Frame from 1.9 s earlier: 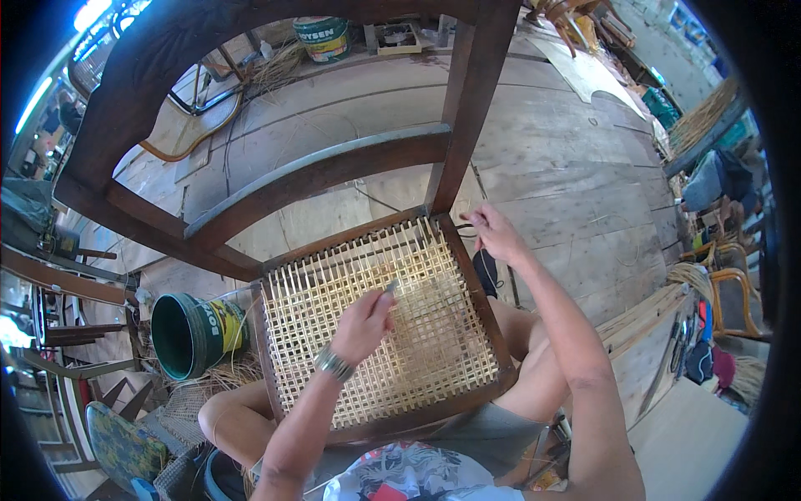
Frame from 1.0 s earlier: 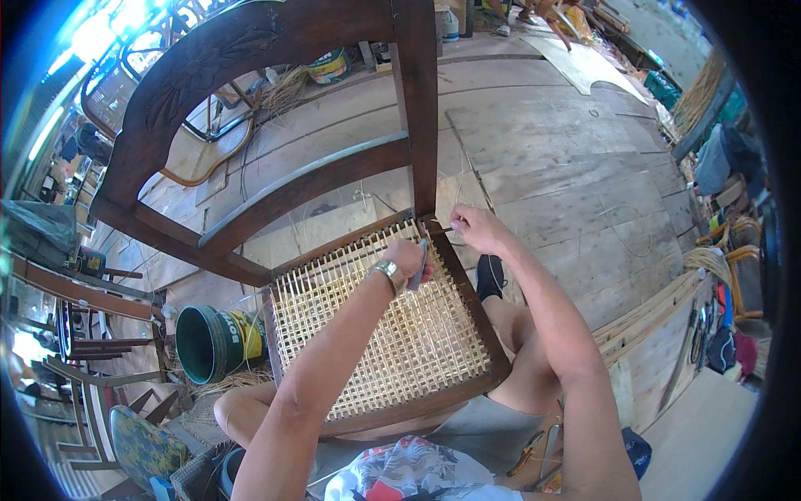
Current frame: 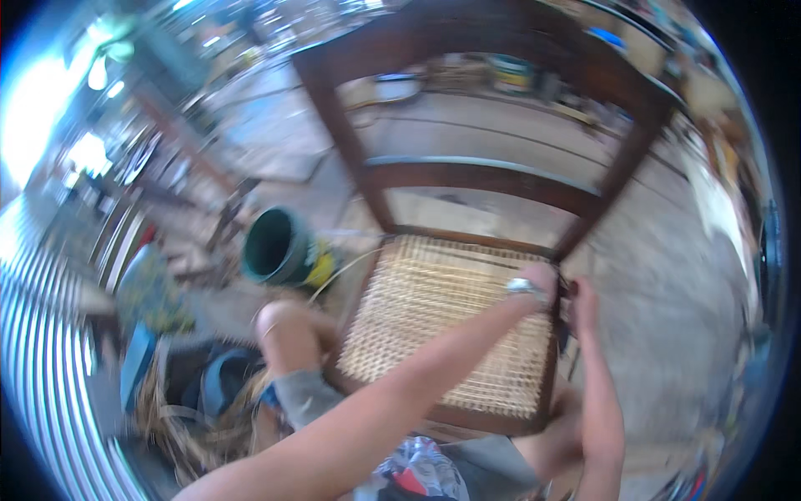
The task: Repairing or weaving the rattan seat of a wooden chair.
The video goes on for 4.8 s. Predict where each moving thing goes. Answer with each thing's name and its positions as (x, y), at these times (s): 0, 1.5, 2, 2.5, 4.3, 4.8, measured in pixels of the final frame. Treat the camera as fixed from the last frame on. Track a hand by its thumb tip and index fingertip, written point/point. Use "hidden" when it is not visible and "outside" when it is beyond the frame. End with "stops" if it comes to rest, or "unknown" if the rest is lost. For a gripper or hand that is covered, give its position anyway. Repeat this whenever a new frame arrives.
small metal weaving tool: hidden (537, 278) (540, 249) hidden (392, 189) (335, 277)
long thin rattan strand: (567, 291) (560, 293) (554, 289) (555, 288) (586, 154) (616, 209)
left hand: (543, 280)/(537, 281) (529, 267)/(531, 266) (520, 260)/(523, 250) (536, 265)/(535, 258) (441, 219)/(418, 198) (334, 277)/(341, 291)
right hand: (564, 278)/(558, 280) (568, 293)/(567, 297) (553, 291)/(551, 290) (559, 283)/(558, 284) (595, 168)/(594, 176) (682, 240)/(683, 239)

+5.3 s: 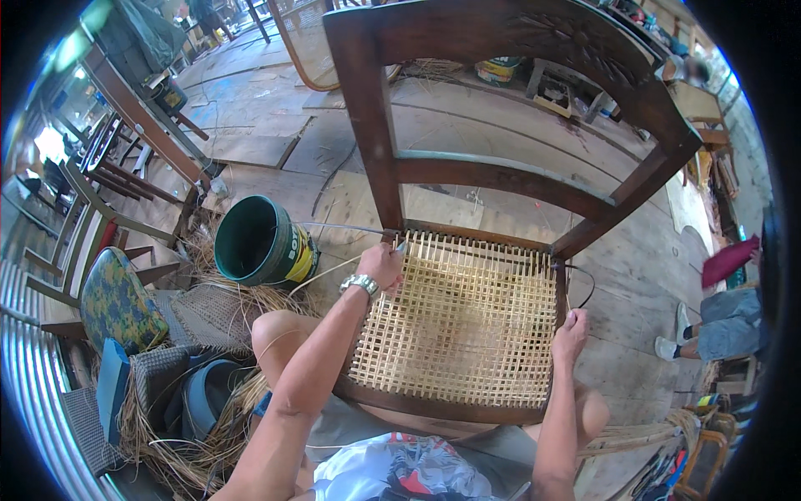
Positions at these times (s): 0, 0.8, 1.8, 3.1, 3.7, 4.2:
small metal weaving tool: (400, 248) (390, 257) (396, 245) (401, 245) (365, 218) (386, 226)
long thin rattan strand: (591, 283) (597, 286) (597, 284) (572, 274) (379, 236) (408, 236)
left hand: (400, 251)/(396, 265) (385, 252)/(388, 269) (393, 243)/(391, 257) (411, 258)/(404, 258) (379, 233)/(370, 225) (396, 239)/(388, 235)
right hand: (573, 313)/(572, 314) (569, 314)/(569, 314) (571, 315)/(571, 316) (413, 236)/(417, 236) (414, 238)/(417, 236) (426, 230)/(435, 232)

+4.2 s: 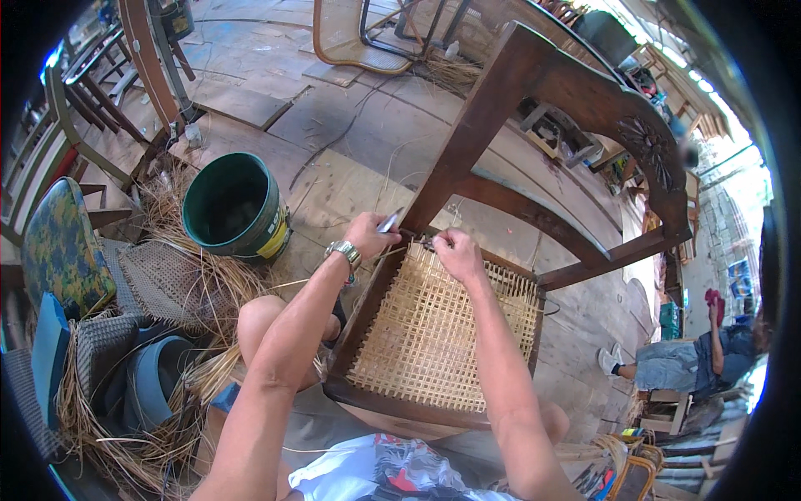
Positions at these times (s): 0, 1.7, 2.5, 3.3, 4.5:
small metal weaving tool: (389, 223) hidden (379, 215) (450, 284) (476, 340)
long thin rattan strand: (411, 238) (380, 207) (556, 290) (524, 289) (532, 304)
left hand: (398, 239)/(389, 233) (274, 124)/(262, 118) (397, 236)/(377, 227) (430, 277)/(450, 267) (470, 341)/(472, 327)
right hand: (435, 238)/(439, 241) (581, 293)/(576, 294) (532, 297)/(541, 297) (538, 301)/(537, 292) (549, 320)/(547, 317)

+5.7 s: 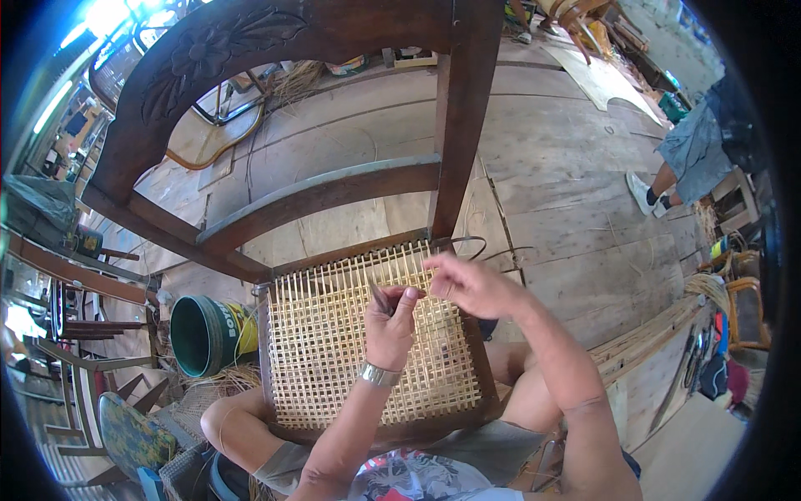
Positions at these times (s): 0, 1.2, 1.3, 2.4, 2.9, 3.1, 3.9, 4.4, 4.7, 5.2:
small metal weaving tool: (378, 298) (418, 256) (422, 264) (421, 270) (423, 261) (427, 261) (425, 261) (370, 258) (378, 240) (399, 254)
long thin rattan strand: (471, 240) (437, 249) (438, 250) (431, 251) (435, 249) (444, 256) (438, 259) (408, 243) (411, 237) (425, 237)
left hand: (408, 291)/(406, 292) (418, 267)/(404, 268) (419, 268)/(404, 269) (419, 274)/(404, 278) (422, 261)/(409, 263) (425, 263)/(411, 265) (427, 262)/(412, 266) (364, 261)/(345, 272) (373, 244)/(364, 252) (409, 260)/(406, 265)
right hand: (440, 282)/(437, 274) (432, 249)/(446, 249) (433, 249)/(446, 249) (432, 249)/(446, 250) (446, 252)/(450, 252) (455, 259)/(457, 256) (447, 259)/(450, 256) (432, 249)/(435, 237) (430, 248)/(430, 248) (440, 244)/(443, 244)

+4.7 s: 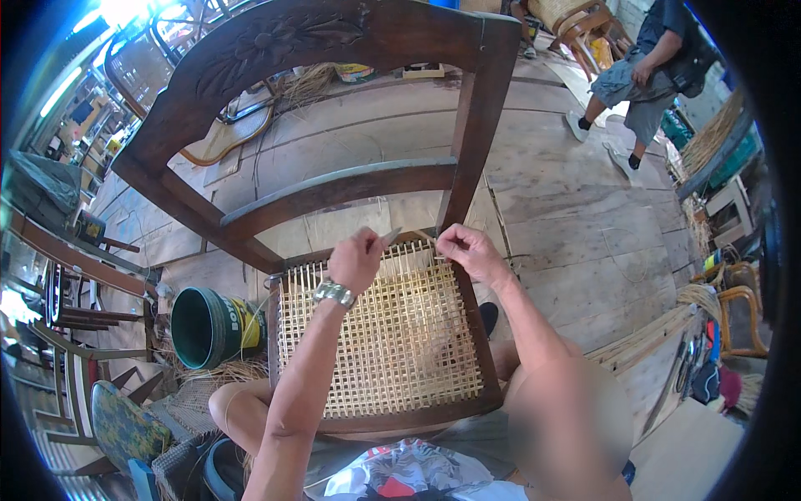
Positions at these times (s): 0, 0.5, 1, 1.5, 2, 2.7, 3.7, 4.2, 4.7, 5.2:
small metal weaving tool: (390, 237) (409, 251) (425, 265) (436, 259) (431, 258) (417, 256) (417, 257) (413, 265) (415, 257) (423, 258)
long thin rattan strand: (422, 234) (433, 236) (427, 239) (450, 254) (448, 254) (426, 253) (425, 252) (428, 254) (428, 254) (436, 257)
left hand: (386, 240)/(376, 247) (417, 257)/(414, 262) (421, 266)/(410, 270) (431, 263)/(416, 259) (423, 261)/(412, 259) (405, 258)/(399, 259) (408, 261)/(397, 260) (413, 267)/(397, 272) (415, 262)/(397, 267) (421, 255)/(405, 257)
right hand: (439, 245)/(438, 245) (447, 243)/(450, 244) (438, 245)/(447, 247) (461, 253)/(463, 253) (458, 252)/(462, 250) (420, 247)/(453, 250) (418, 251)/(455, 250) (423, 249)/(459, 248) (427, 250)/(456, 249) (440, 254)/(456, 255)

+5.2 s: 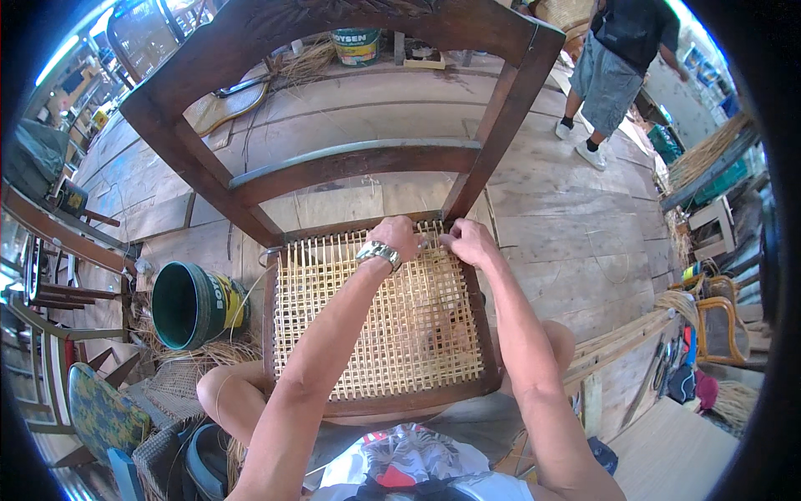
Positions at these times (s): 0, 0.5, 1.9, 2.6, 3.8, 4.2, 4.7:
long thin rattan strand: (436, 240) (436, 240) (441, 238) (437, 238) (501, 224) (469, 226) (506, 241)
left hand: (421, 237)/(405, 238) (414, 238)/(406, 234) (416, 247)/(405, 245) (423, 239)/(405, 242) (401, 249)/(400, 241) (409, 248)/(396, 239) (204, 269)/(201, 266)
right hand: (440, 238)/(455, 240) (449, 245)/(451, 241) (452, 238)/(455, 235) (442, 241)/(445, 237) (533, 234)/(547, 217) (474, 232)/(483, 238) (536, 240)/(540, 243)

